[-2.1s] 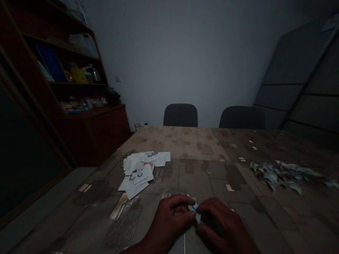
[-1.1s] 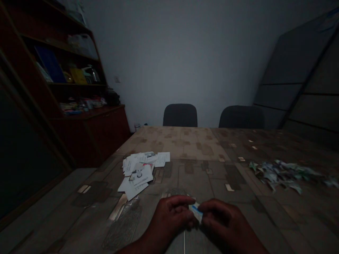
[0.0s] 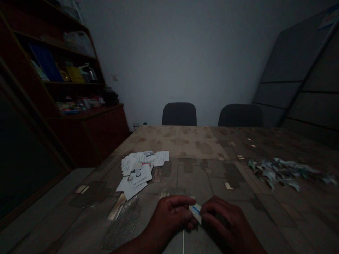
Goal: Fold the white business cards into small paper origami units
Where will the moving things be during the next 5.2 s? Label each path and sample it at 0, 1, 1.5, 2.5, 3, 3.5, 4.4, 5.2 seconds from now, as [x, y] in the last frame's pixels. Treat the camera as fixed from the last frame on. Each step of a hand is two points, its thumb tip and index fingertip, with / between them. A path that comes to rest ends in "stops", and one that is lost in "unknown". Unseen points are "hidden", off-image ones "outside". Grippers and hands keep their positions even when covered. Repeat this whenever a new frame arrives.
left hand: [195, 213]/[194, 204] [195, 218]/[195, 208] [200, 226]/[195, 208] [199, 226]/[195, 205] [199, 225]/[196, 205] [194, 225]/[196, 205] [189, 216]/[196, 211] [187, 217]/[195, 209]
right hand: [203, 213]/[202, 222] [204, 221]/[200, 221] [201, 219]/[202, 221] [200, 220]/[200, 221] [200, 219]/[200, 220] [199, 217]/[198, 221] [199, 220]/[198, 220] [200, 222]/[198, 220]

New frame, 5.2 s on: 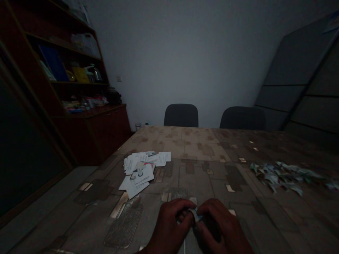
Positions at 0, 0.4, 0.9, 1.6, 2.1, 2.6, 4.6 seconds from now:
folded white business card: [197, 215] [198, 217] [199, 218] [199, 222] [200, 225] [204, 229] [197, 225]
left hand: [189, 218]/[197, 210] [191, 217]/[199, 217] [192, 216]/[196, 221] [193, 208]/[197, 215] [195, 211]/[198, 216] [203, 230]/[200, 219] [186, 233]/[200, 211]
right hand: [202, 222]/[199, 220] [201, 221]/[199, 221] [201, 223]/[200, 220] [203, 214]/[202, 223] [203, 216]/[203, 227] [207, 222]/[205, 225] [199, 229]/[195, 224]

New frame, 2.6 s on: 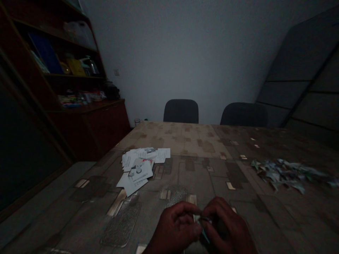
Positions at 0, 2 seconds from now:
folded white business card: [204, 228] [197, 223]
left hand: [204, 229]/[200, 218] [186, 231]/[200, 209]
right hand: [207, 220]/[206, 224] [199, 228]/[195, 224]

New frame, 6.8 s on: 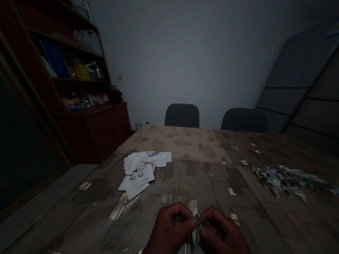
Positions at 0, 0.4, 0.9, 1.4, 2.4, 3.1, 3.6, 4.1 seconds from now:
folded white business card: [196, 229] [196, 230] [200, 232] [198, 227] [202, 232] [200, 226] [198, 222] [202, 228]
left hand: [199, 220]/[191, 227] [197, 218]/[189, 226] [201, 227]/[194, 230] [200, 233]/[193, 228] [206, 230]/[193, 233] [202, 224]/[191, 229] [202, 229]/[192, 234] [201, 234]/[193, 238]
right hand: [200, 226]/[202, 231] [203, 221]/[202, 234] [199, 224]/[207, 233] [200, 224]/[204, 233] [205, 214]/[207, 230] [200, 222]/[208, 234] [204, 220]/[206, 230] [203, 215]/[210, 227]

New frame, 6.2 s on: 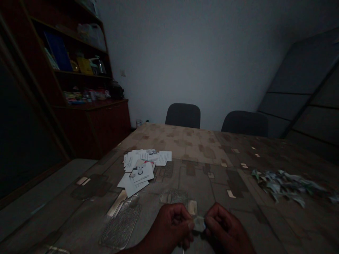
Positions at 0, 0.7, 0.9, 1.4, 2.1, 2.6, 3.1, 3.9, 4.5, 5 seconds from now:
folded white business card: [199, 224] [200, 224] [201, 221] [200, 219] [203, 220] [201, 219] [201, 218] stops
left hand: [196, 222]/[190, 228] [196, 215]/[201, 235] [196, 219]/[197, 226] [194, 215]/[194, 222] [202, 231]/[193, 223] [203, 235]/[193, 225] [202, 228]/[192, 222] [200, 226]/[193, 223] [201, 221]/[195, 222] [198, 217]/[194, 223]
right hand: [205, 215]/[210, 228] [210, 212]/[208, 225] [211, 211]/[209, 224] [210, 210]/[208, 221] [209, 213]/[203, 211] [204, 223]/[201, 218] [202, 226]/[202, 216] [203, 225]/[201, 215] [201, 221]/[204, 210] [203, 218]/[202, 219]

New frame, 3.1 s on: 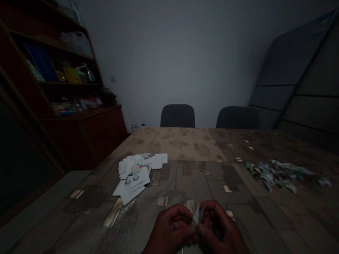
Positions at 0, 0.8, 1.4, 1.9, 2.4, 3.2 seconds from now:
left hand: [198, 227]/[189, 221] [196, 225]/[190, 222] [197, 220]/[192, 221] [194, 216]/[192, 222] [195, 217]/[192, 215] [202, 225]/[194, 231]
right hand: [199, 224]/[199, 215] [200, 223]/[197, 213] [198, 220]/[200, 208] [199, 216]/[198, 217] [197, 216]/[200, 226] [197, 213]/[205, 223]

